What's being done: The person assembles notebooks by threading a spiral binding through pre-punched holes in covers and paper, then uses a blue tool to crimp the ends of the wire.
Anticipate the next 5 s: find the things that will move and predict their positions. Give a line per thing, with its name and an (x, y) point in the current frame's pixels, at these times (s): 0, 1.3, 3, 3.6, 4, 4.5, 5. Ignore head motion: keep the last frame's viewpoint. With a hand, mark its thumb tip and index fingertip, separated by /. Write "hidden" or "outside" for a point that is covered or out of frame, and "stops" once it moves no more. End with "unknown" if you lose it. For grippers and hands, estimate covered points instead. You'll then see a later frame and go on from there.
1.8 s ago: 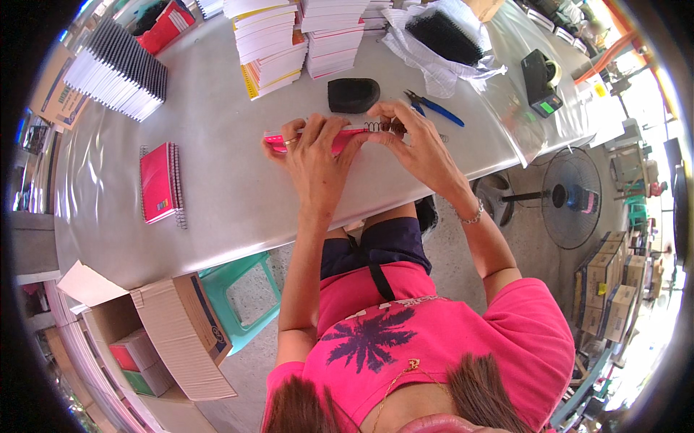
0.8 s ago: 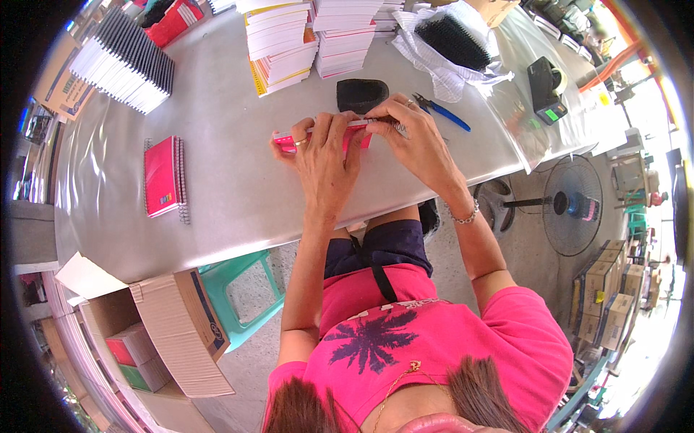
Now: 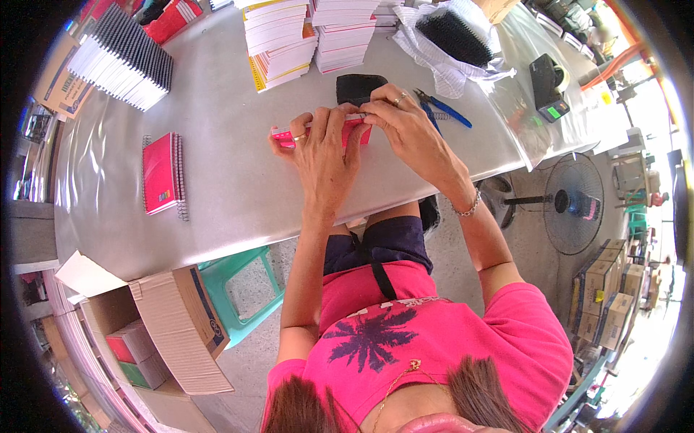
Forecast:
pink notebook: (323, 134) (322, 137) (317, 139) (298, 147) stops
black spiral coil: (397, 121) (397, 123) (395, 128) (380, 146) (384, 154) (380, 152) (382, 149)
black curved rubber pad: (360, 89) (360, 89) (360, 89) (359, 88) (354, 124) (359, 117) (351, 120)
left hand: (363, 128)/(353, 110) (360, 128)/(352, 105) (355, 132)/(301, 109) (322, 148)/(263, 120) (328, 151)/(265, 120) (326, 148)/(260, 116) (319, 146)/(257, 114)
right hand: (372, 123)/(365, 108) (371, 126)/(364, 112) (366, 132)/(362, 117) (355, 114)/(357, 71) (359, 135)/(336, 122) (356, 146)/(355, 108) (378, 144)/(348, 124)

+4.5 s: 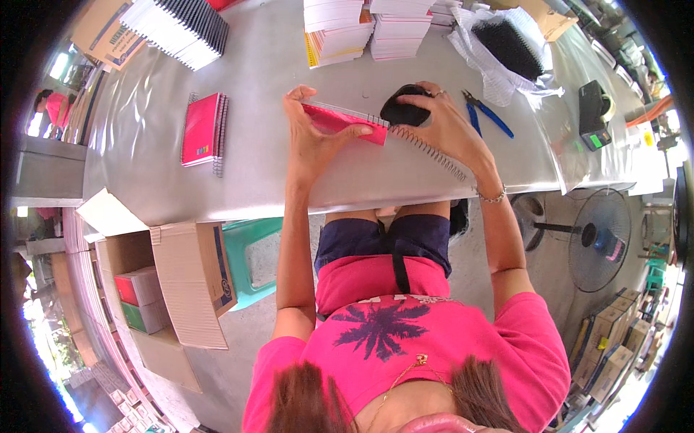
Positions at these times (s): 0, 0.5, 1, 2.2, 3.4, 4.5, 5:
pink notebook: (343, 122) (336, 124) (336, 125) (339, 127) (338, 136) (345, 120) (356, 125)
black spiral coil: (421, 144) (423, 139) (408, 137) (389, 136) (373, 132) (356, 94) (365, 102)
black curved rubber pad: (406, 106) (396, 106) (389, 109) (371, 106) (344, 94) (422, 86) (422, 86)
blue-handled pliers: (481, 113) (481, 113) (481, 113) (481, 113) (481, 113) (476, 109) (439, 119)
left hand: (368, 130)/(308, 89) (362, 126)/(306, 86) (365, 125)/(311, 86) (355, 128)/(313, 96) (345, 134)/(313, 99) (330, 114)/(317, 104) (332, 118)/(329, 107)
right hand: (398, 134)/(403, 97) (418, 132)/(394, 110) (404, 125)/(387, 115) (375, 119)/(371, 109) (352, 107)/(350, 106) (449, 100)/(473, 78) (427, 133)/(441, 100)

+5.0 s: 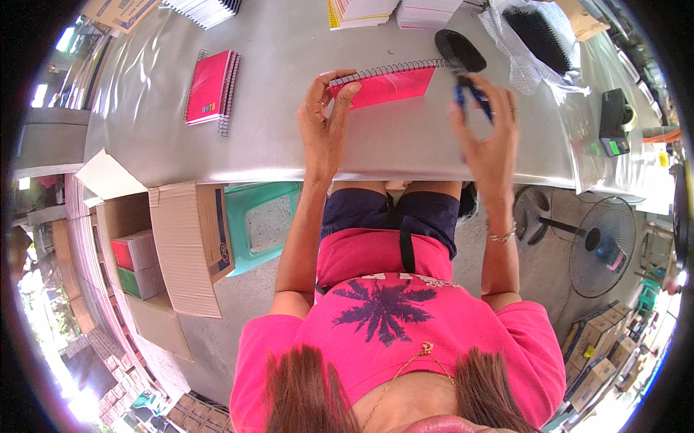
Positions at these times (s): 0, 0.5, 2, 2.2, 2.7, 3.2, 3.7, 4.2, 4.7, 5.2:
pink notebook: (384, 87) (390, 81) (212, 84) (210, 87) (208, 89) (208, 81) stops
black spiral coil: (390, 68) (388, 67) (229, 91) (229, 92) (227, 90) stops
blue-handled pliers: (470, 95) (361, 119) (515, 94) (515, 95) (516, 93) (519, 102) stops
pink notebook: hidden hidden hidden hidden hidden hidden hidden hidden outside (424, 36)
left hand: (353, 81)/(350, 71) (349, 92)/(351, 78) (235, 61)/(223, 44) (238, 67)/(228, 44) (233, 70)/(224, 42) (242, 73)/(224, 41) (246, 65)/(201, 37) (272, 4)/outside outside (396, 19)/outside
right hand: (452, 109)/(470, 77) (363, 134)/(369, 101) (506, 93)/(515, 82) (505, 93)/(514, 81) (504, 83)/(509, 72) outside outside unknown

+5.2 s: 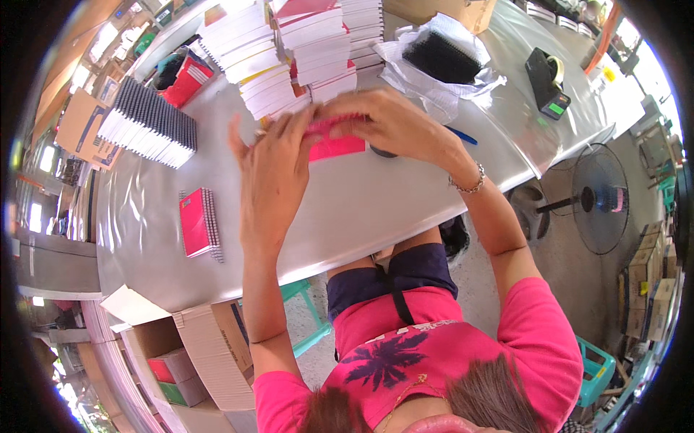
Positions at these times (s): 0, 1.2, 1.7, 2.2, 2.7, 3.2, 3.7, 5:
pink notebook: (329, 137) (321, 189) stops
black spiral coil: hidden hidden (384, 152) (387, 154) (386, 156) (385, 160) (385, 158) (373, 162)
left hand: (303, 135)/(311, 107) (358, 178)/(329, 173) (356, 178)/(329, 173) (356, 178)/(331, 173) (355, 176)/(329, 173) (355, 177)/(329, 170) (345, 180)/(330, 171) (344, 176)/(330, 169)
right hand: (334, 123)/(321, 112) (413, 71)/(409, 67) (376, 162)/(366, 151) (376, 167)/(368, 157) (369, 168)/(366, 156) (367, 165)/(372, 164) (355, 170)/(357, 162) (360, 159)/(352, 137)

